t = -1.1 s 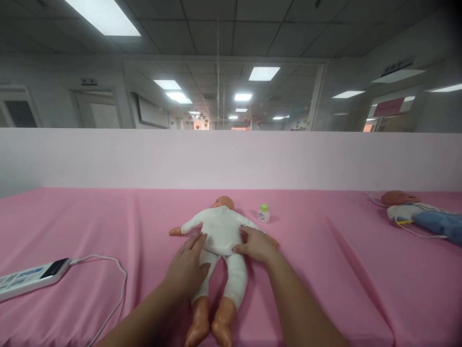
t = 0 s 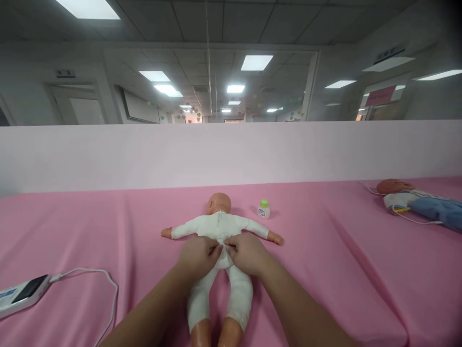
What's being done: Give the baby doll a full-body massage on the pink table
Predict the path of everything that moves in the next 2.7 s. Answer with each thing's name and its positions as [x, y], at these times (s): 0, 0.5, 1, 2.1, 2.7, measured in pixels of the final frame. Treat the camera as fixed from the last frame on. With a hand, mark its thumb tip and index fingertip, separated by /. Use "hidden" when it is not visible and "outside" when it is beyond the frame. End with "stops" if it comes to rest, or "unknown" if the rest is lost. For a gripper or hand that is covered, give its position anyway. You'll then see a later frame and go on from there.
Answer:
left hand: [222, 244]/[216, 259] [219, 247]/[223, 231] [217, 232]/[220, 220] [223, 235]/[219, 217] [219, 230]/[212, 217]
right hand: [230, 248]/[225, 252] [231, 244]/[224, 231] [230, 236]/[226, 225] [232, 231]/[230, 218] [232, 229]/[233, 216]

